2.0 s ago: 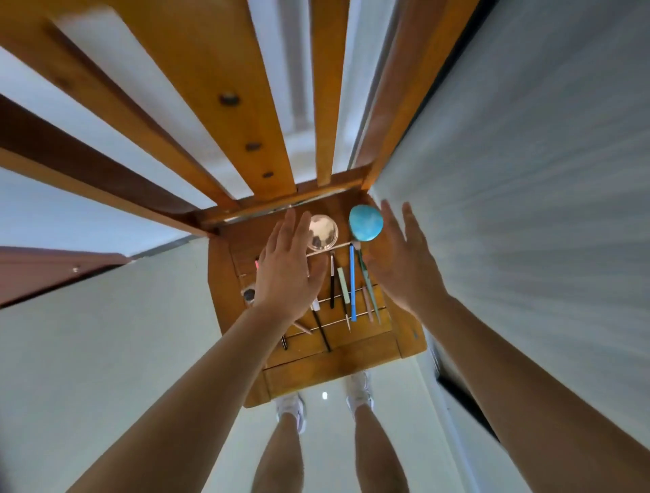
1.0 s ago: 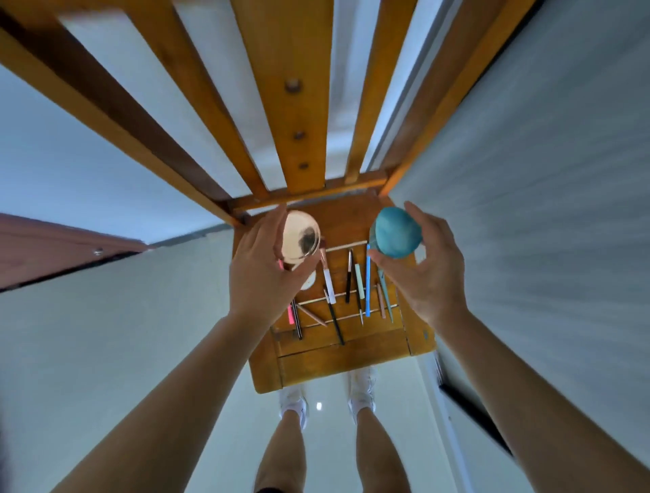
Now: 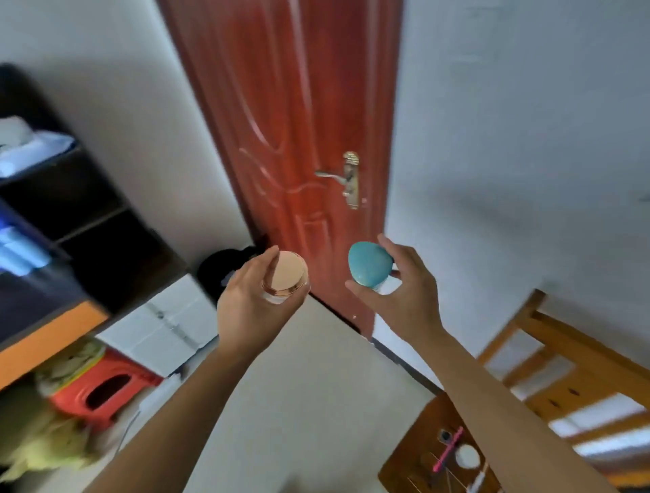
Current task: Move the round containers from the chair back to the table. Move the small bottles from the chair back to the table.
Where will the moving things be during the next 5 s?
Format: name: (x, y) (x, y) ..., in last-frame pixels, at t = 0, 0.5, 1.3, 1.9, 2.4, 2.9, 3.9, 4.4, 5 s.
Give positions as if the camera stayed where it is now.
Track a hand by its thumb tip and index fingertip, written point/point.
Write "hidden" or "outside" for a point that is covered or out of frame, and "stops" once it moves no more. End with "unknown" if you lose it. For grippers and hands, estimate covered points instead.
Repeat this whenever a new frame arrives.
round jar with shiny gold lid: (286, 274) outside outside outside outside outside outside stops
teal jar: (370, 264) (69, 261) outside outside (1, 290) outside outside stops
left hand: (306, 286)/(276, 247) outside outside outside outside outside outside outside outside/(62, 449)
right hand: (349, 286)/(378, 237) (25, 285)/(52, 236) outside outside outside outside outside outside outside

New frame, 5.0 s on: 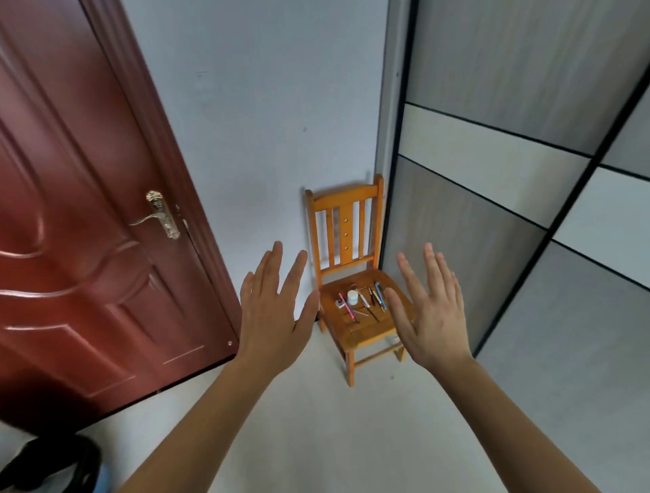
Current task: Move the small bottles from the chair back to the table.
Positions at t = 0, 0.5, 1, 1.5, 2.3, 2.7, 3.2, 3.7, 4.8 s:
small square glass bottle with black cap: (339, 303) (339, 303) (339, 303) (339, 303) (338, 301) (323, 266) (286, 198) (221, 285) hidden
small white jar: (352, 297) (352, 297) (352, 297) (352, 297) (353, 294) (351, 261) (318, 189) (253, 243) hidden
left hand: (314, 290)/(302, 254) (337, 214)/(329, 192) (352, 210)/(343, 198) (342, 259)/(334, 253) (341, 299)/(335, 299) (327, 266)/(319, 265) (294, 199)/(284, 193) (237, 284)/(214, 283) unknown
right hand: (392, 289)/(402, 256) (383, 214)/(393, 193) (386, 206)/(395, 187) (361, 263)/(361, 244) (351, 300)/(353, 289) (349, 268)/(351, 255) (316, 200)/(314, 178) (262, 257)/(236, 235) unknown

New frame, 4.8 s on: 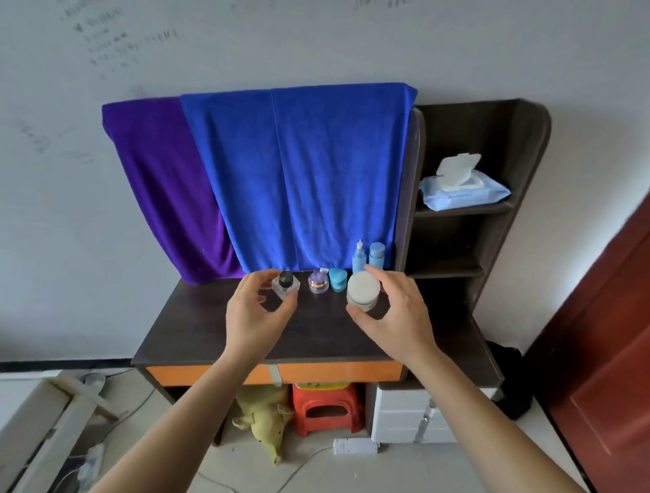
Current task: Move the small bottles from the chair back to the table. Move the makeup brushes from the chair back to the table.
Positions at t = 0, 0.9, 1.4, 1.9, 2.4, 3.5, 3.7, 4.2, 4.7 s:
small square glass bottle with black cap: (285, 284) (247, 249) (274, 284) stops
small white jar: (363, 291) (293, 252) (294, 282) stops
left hand: (295, 291)/(284, 275) (250, 254)/(246, 248) (274, 288)/(274, 281) (268, 279)/(267, 267) (280, 247)/(281, 226) unknown
right hand: (350, 308)/(367, 269) (282, 258)/(297, 243) (290, 288)/(299, 275) (290, 282)/(299, 264) (317, 250)/(334, 234) unknown

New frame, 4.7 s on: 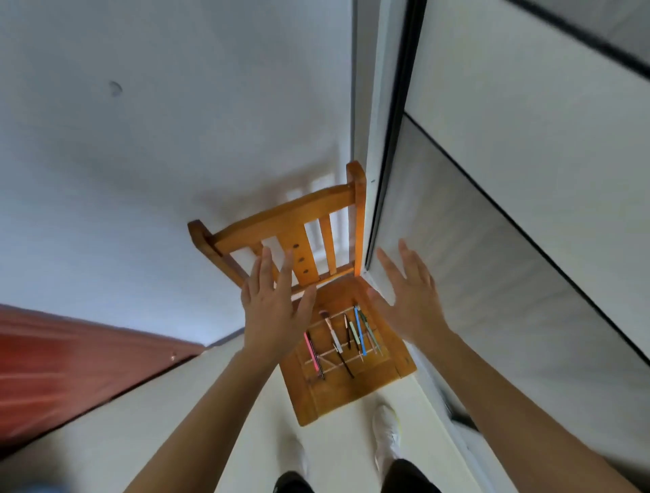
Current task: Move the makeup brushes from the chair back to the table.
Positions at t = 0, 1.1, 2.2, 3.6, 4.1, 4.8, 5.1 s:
left hand: (312, 282)/(290, 248) (340, 336)/(325, 332) (320, 338)/(318, 335) unknown
right hand: (367, 286)/(381, 246) (356, 334)/(368, 322) (352, 334)/(358, 335) unknown

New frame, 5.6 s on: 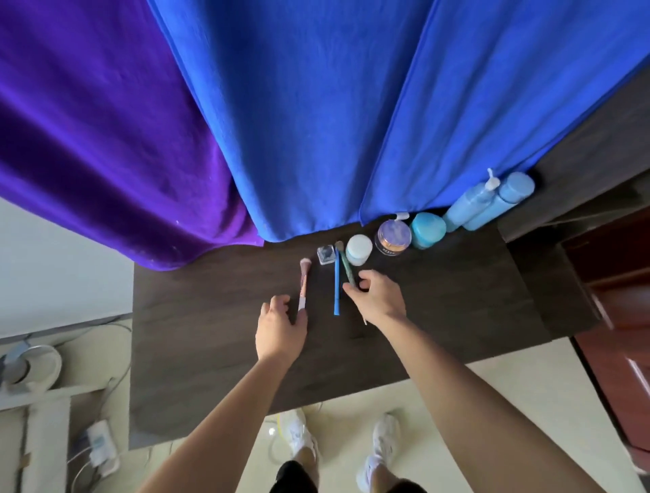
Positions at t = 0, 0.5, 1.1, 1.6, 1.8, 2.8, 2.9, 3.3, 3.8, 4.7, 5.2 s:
left hand: (303, 311)/(289, 302) (411, 276)/(394, 232) outside outside unknown
right hand: (345, 284)/(357, 276) (524, 313)/(571, 278) outside unknown

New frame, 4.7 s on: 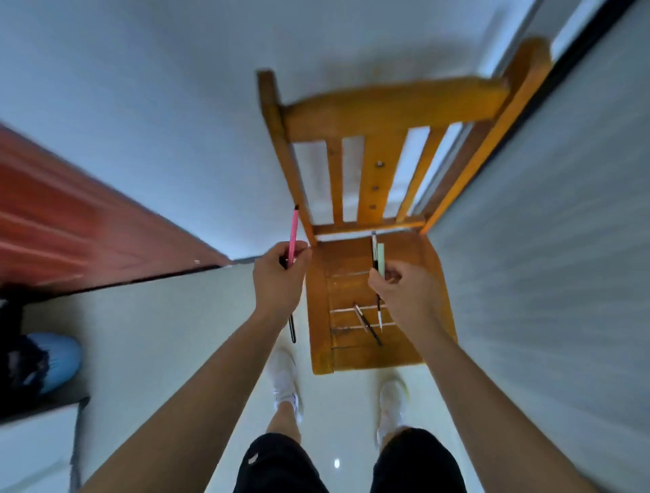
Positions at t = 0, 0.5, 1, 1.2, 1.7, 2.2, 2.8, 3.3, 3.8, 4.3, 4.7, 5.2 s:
pink and black makeup pencils: (291, 264) outside hidden hidden hidden outside outside hidden hidden hidden hidden hidden
thin black brushes and mint-green stick: (379, 272) outside hidden hidden hidden outside outside outside outside hidden hidden hidden
left hand: (307, 250)/(308, 248) outside unknown
right hand: (369, 268)/(372, 274) outside/(5, 469) unknown

